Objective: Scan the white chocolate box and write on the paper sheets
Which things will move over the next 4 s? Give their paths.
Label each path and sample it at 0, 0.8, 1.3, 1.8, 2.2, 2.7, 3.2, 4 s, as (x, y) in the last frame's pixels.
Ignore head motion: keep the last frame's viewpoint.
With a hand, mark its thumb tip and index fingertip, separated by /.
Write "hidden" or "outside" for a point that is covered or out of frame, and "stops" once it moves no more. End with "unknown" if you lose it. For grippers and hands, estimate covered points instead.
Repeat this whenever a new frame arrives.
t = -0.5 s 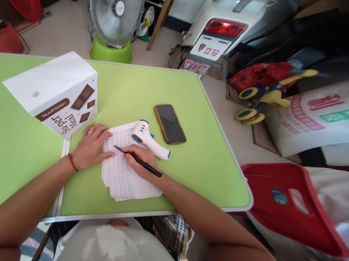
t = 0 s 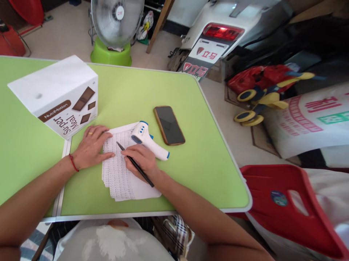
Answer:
white chocolate box: (60, 95) (55, 95) (79, 97) (99, 109) (101, 114) stops
white and blue handheld infrared scanner: (148, 141) (144, 137) (143, 137) (137, 156) (124, 153) stops
left hand: (114, 153)/(112, 138) (72, 112)/outside (82, 126)/(72, 108) (93, 127)/(87, 113) (99, 131)/(92, 115) (100, 132)/(92, 117) (100, 133)/(92, 119) (100, 134)/(91, 116)
right hand: (128, 156)/(120, 154) (142, 143)/(148, 131) (140, 145)/(144, 135) (135, 174)/(131, 168) (123, 168)/(120, 163) (123, 165)/(120, 165) (123, 166)/(122, 167) (123, 166)/(119, 164)

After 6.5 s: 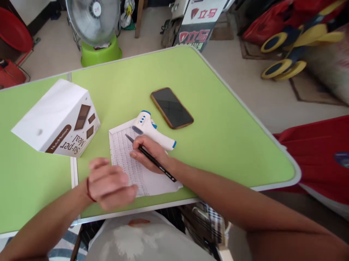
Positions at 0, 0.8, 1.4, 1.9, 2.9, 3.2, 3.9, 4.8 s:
black pen: (151, 157) (148, 144) (148, 156) (151, 154) (156, 156) (155, 155) (157, 152) (156, 155)
right hand: (130, 152)/(131, 149) (124, 148)/(120, 147) (123, 156)/(120, 156) (126, 154)/(123, 154) (128, 158)/(126, 159) (129, 155)/(126, 156) (130, 155)/(130, 157) (123, 156)/(129, 162)

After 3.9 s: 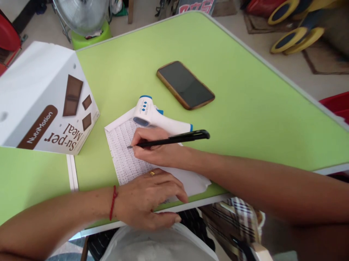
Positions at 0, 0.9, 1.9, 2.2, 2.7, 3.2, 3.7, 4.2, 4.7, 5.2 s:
white chocolate box: (47, 101) (47, 101) (47, 101) (47, 101) (47, 101) (47, 101) (47, 101) (47, 101) (47, 101) (43, 111)
white and blue handheld infrared scanner: (157, 118) (157, 118) (157, 118) (157, 118) (157, 118) (157, 118) (157, 118) (157, 118) (157, 118) (146, 116)
black pen: (169, 141) (170, 144) (169, 145) (169, 144) (169, 144) (171, 140) (169, 142) (167, 142) (148, 154) (145, 155)
left hand: (188, 224)/(186, 208) (188, 224)/(185, 209) (188, 225)/(185, 210) (187, 225)/(186, 210) (188, 225)/(185, 210) (188, 223)/(186, 210) (189, 223)/(186, 208) (187, 223)/(186, 210) (193, 231)/(195, 221) (77, 139)/(29, 120)
right hand: (137, 148)/(137, 149) (128, 149)/(136, 156) (129, 148)/(139, 155) (129, 148)/(140, 154) (130, 145)/(141, 153) (130, 144)/(140, 151) (130, 145)/(139, 153) (128, 145)/(137, 153) (137, 142)/(129, 143) (144, 126)/(151, 117)

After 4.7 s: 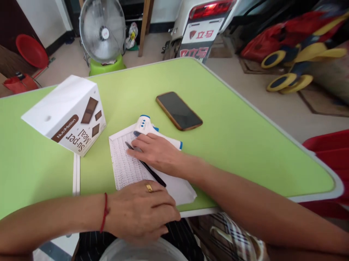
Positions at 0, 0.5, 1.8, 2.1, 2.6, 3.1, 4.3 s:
white chocolate box: (70, 115) (69, 116) (107, 122) (105, 122) stops
white and blue handheld infrared scanner: (153, 130) (147, 131) (132, 159) stops
left hand: (176, 230)/(179, 224) (89, 141)/(56, 121) (103, 144)/(94, 128) (106, 149)/(96, 128) stops
right hand: (137, 151)/(131, 152) (145, 139)/(152, 133) (123, 177)/(128, 169) (123, 178)/(128, 171) (123, 178)/(130, 174) stops

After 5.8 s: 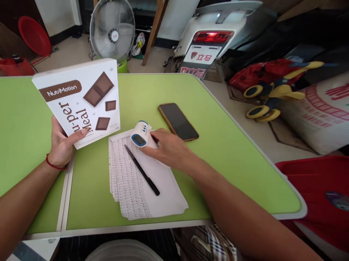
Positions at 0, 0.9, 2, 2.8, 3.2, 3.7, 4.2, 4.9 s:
white and blue handheld infrared scanner: (145, 138) (153, 139) stops
black pen: (142, 170) (141, 168) (151, 163) (154, 163) (155, 163) (155, 162) (157, 163) (155, 167)
left hand: (90, 130)/(69, 112) (99, 147)/(65, 111) (114, 165)/(117, 159) stops
right hand: (140, 147)/(146, 144) (136, 157)/(125, 152) (129, 158)/(125, 158) (131, 159)/(126, 159) (131, 157)/(126, 157) (132, 157)/(128, 157) (132, 157)/(129, 157) (132, 160)/(128, 161)

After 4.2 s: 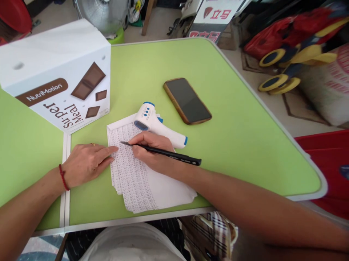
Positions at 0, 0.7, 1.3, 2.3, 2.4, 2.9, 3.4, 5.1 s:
white chocolate box: (60, 75) (60, 75) (60, 75) (60, 75) (60, 75) (60, 75) (60, 75) (63, 82)
white and blue handheld infrared scanner: (157, 126) (157, 126) (157, 126) (157, 126) (157, 126) (157, 126) (157, 126) (149, 122)
black pen: (161, 152) (160, 157) (158, 157) (162, 154) (160, 154) (163, 152) (162, 153) (143, 161)
left hand: (113, 157)/(116, 150) (113, 157)/(116, 150) (112, 157)/(116, 151) (113, 158)/(115, 150) (113, 157)/(116, 151) (113, 157)/(115, 151) (113, 157)/(115, 151) (77, 116)/(66, 100)
right hand: (134, 147)/(129, 148) (133, 150)/(129, 153) (133, 152)/(126, 152) (135, 150)/(130, 151) (135, 150)/(129, 151) (135, 148)/(131, 150) (137, 148)/(132, 150) (148, 132)/(154, 126)

